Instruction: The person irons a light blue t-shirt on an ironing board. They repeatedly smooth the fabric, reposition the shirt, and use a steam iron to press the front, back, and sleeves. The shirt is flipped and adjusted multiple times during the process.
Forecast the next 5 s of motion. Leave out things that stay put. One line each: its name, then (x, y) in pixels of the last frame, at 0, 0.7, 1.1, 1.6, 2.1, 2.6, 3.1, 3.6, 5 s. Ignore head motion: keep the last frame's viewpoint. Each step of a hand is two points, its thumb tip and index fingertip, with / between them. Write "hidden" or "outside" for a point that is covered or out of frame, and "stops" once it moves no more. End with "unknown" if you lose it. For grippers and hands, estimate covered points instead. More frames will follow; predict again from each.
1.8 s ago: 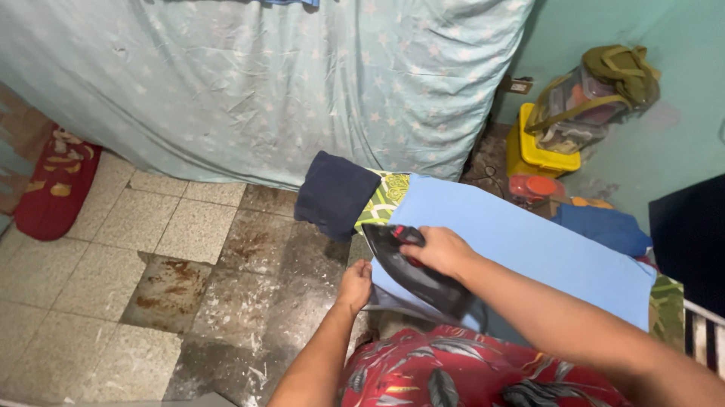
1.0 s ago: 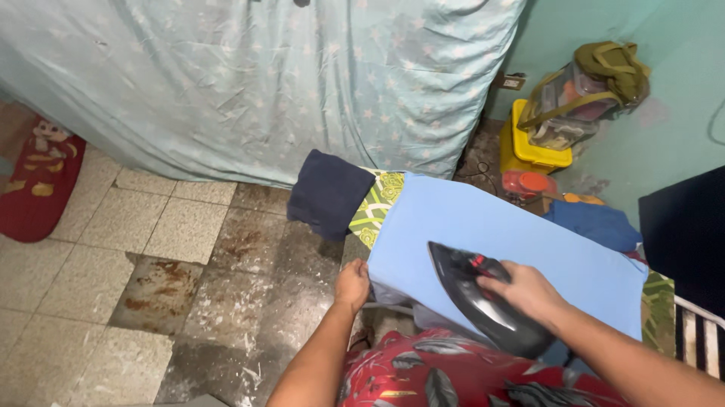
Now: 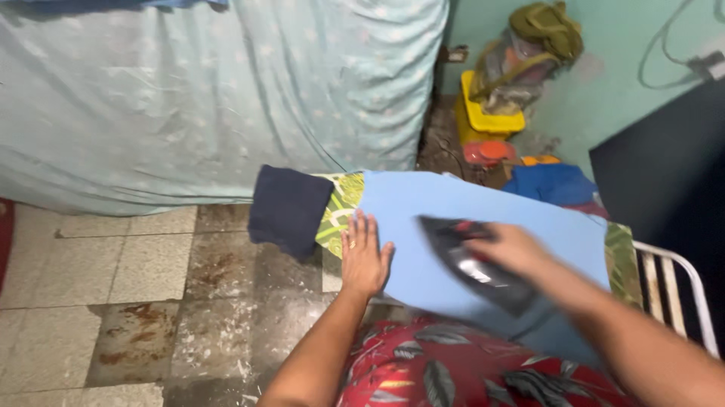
black steam iron with red buttons: (478, 262) (494, 302) (585, 273) (605, 306) (550, 313) (488, 275) (417, 253) (384, 252) (694, 317)
light blue t-shirt: (481, 232) (464, 245) (470, 260) (467, 261) (461, 261) (463, 258) (479, 250) (469, 240) (471, 265)
left hand: (386, 244)/(364, 218) (399, 242)/(383, 213) (413, 252)/(399, 224) (410, 250)/(398, 226) (365, 237)/(346, 216) (356, 227)/(345, 232) (344, 224)/(341, 229) (337, 261)/(331, 250) (358, 265)/(348, 242)
right hand: (469, 248)/(476, 231) (488, 296)/(500, 282) (592, 237)/(601, 258) (617, 274)/(625, 292) (558, 284)/(572, 282) (486, 245)/(494, 251) (410, 230)/(421, 234) (375, 238)/(389, 235) (702, 282)/(712, 297)

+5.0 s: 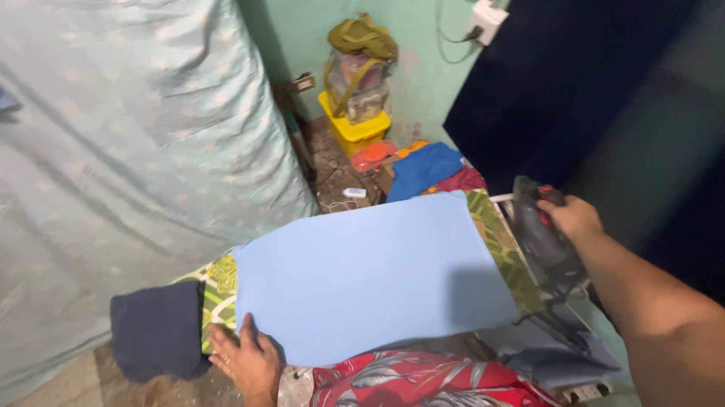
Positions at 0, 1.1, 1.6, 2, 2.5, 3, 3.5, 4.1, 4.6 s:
black steam iron with red buttons: (544, 235) (560, 226) (560, 226) (560, 226) (560, 226) (555, 236) (480, 237) (393, 290) (354, 265)
light blue t-shirt: (368, 277) (385, 251) (386, 251) (384, 247) (387, 261) (383, 265) (372, 263) (361, 261) (372, 260)
left hand: (259, 334)/(240, 316) (232, 255)/(244, 253) (262, 271)/(262, 274) (255, 279)/(242, 277) (276, 296)/(258, 281) (373, 302)/(360, 271) (380, 302)/(363, 268) (330, 289)/(311, 266) (321, 287)/(307, 264)
right hand: (538, 204)/(553, 211) (527, 220)/(511, 218) (497, 225)/(497, 219) (502, 217)/(500, 215) (501, 253)/(500, 236) (566, 196)/(584, 202) (476, 218)/(484, 223) (381, 268)/(394, 272) (349, 249)/(364, 253)

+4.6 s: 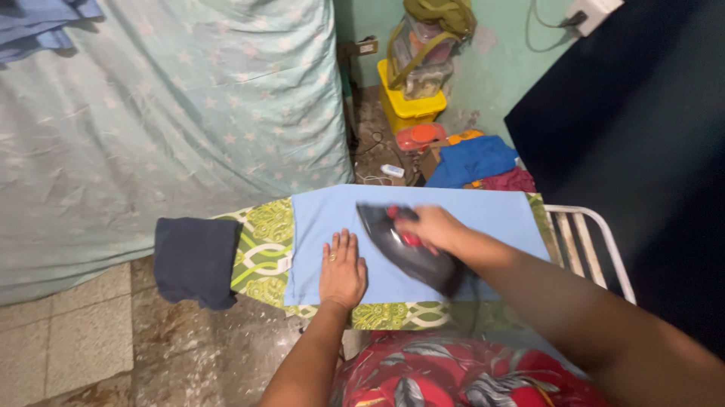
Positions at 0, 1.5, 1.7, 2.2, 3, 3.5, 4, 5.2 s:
black steam iron with red buttons: (408, 246) (558, 272) (559, 270) (542, 262) (335, 232) (328, 227) (336, 241) (329, 292)
light blue t-shirt: (417, 246) (420, 250) (423, 251) (417, 249) (408, 255) (398, 255) (401, 257) (402, 236)
left hand: (361, 261)/(351, 235) (428, 273)/(415, 239) (427, 274)/(415, 239) (416, 270)/(404, 242) (301, 248)/(305, 253) (300, 248)/(304, 252) (301, 247)/(300, 252) (245, 277)/(243, 273)
right hand: (401, 230)/(413, 237) (543, 232)/(557, 229) (556, 238)/(563, 251) (536, 232)/(543, 245) (322, 215)/(335, 208) (319, 206)/(336, 198) (332, 223)/(346, 223) (326, 285)/(340, 267)

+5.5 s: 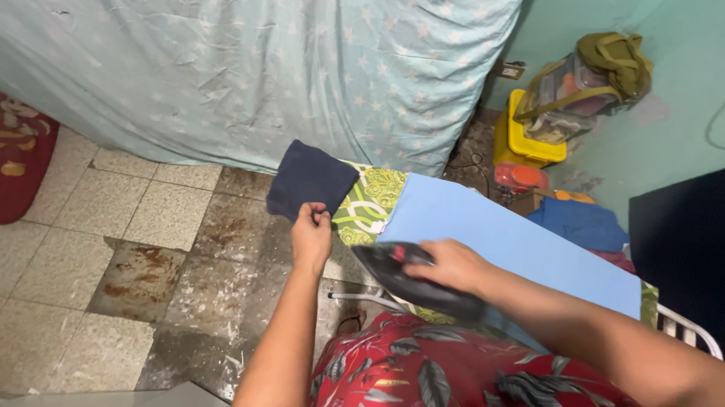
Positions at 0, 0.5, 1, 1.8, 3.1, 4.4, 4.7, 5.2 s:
black steam iron with red buttons: (417, 279) (411, 271) (452, 255) (475, 231) (594, 314) (618, 296) (486, 233) (450, 227)
light blue t-shirt: (504, 251) (504, 251) (514, 276) (494, 278) (516, 276) (525, 274) (521, 287) (511, 285)
left hand: (326, 213)/(322, 208) (336, 210)/(337, 206) (384, 229)/(377, 220) (382, 227)/(377, 226) (425, 239)/(424, 214) (434, 245)/(429, 221) (397, 231)/(398, 218) (390, 231)/(383, 231)
right hand: (406, 272)/(423, 261) (404, 268)/(417, 254) (442, 233)/(456, 235) (462, 204)/(475, 203) (586, 297)/(589, 289) (614, 260)/(615, 274) (478, 209)/(491, 211) (442, 202)/(456, 203)

